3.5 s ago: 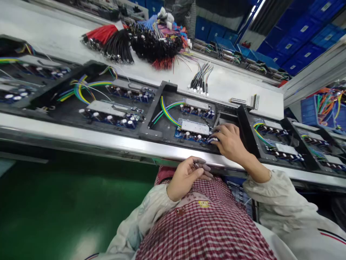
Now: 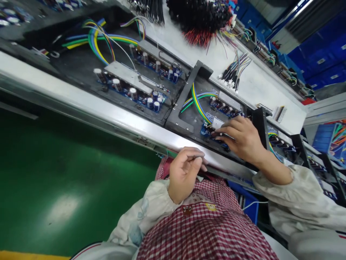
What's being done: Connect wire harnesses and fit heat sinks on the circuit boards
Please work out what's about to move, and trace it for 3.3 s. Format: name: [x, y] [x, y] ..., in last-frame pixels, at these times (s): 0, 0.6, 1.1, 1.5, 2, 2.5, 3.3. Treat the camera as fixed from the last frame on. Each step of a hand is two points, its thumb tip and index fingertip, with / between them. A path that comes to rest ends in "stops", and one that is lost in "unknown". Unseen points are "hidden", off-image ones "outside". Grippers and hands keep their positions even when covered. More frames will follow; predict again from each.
bunch of small grey metal strips: [198, 159] [191, 158] [185, 158] [193, 148] hidden hidden hidden
black-sleeved wire harness with white connectors: hidden hidden hidden hidden [246, 72] [253, 71] [228, 117]
left hand: [202, 158]/[205, 156] [192, 158]/[196, 155] [187, 157]/[190, 154] [193, 147]/[198, 144] [230, 59]/[225, 60] [239, 81]/[236, 81] [197, 98]/[198, 81]
right hand: [218, 135]/[216, 132] [209, 131]/[207, 128] [207, 132]/[206, 127] [204, 132]/[202, 128] [247, 81]/[249, 88] [248, 81]/[245, 86] [251, 121]/[247, 124]

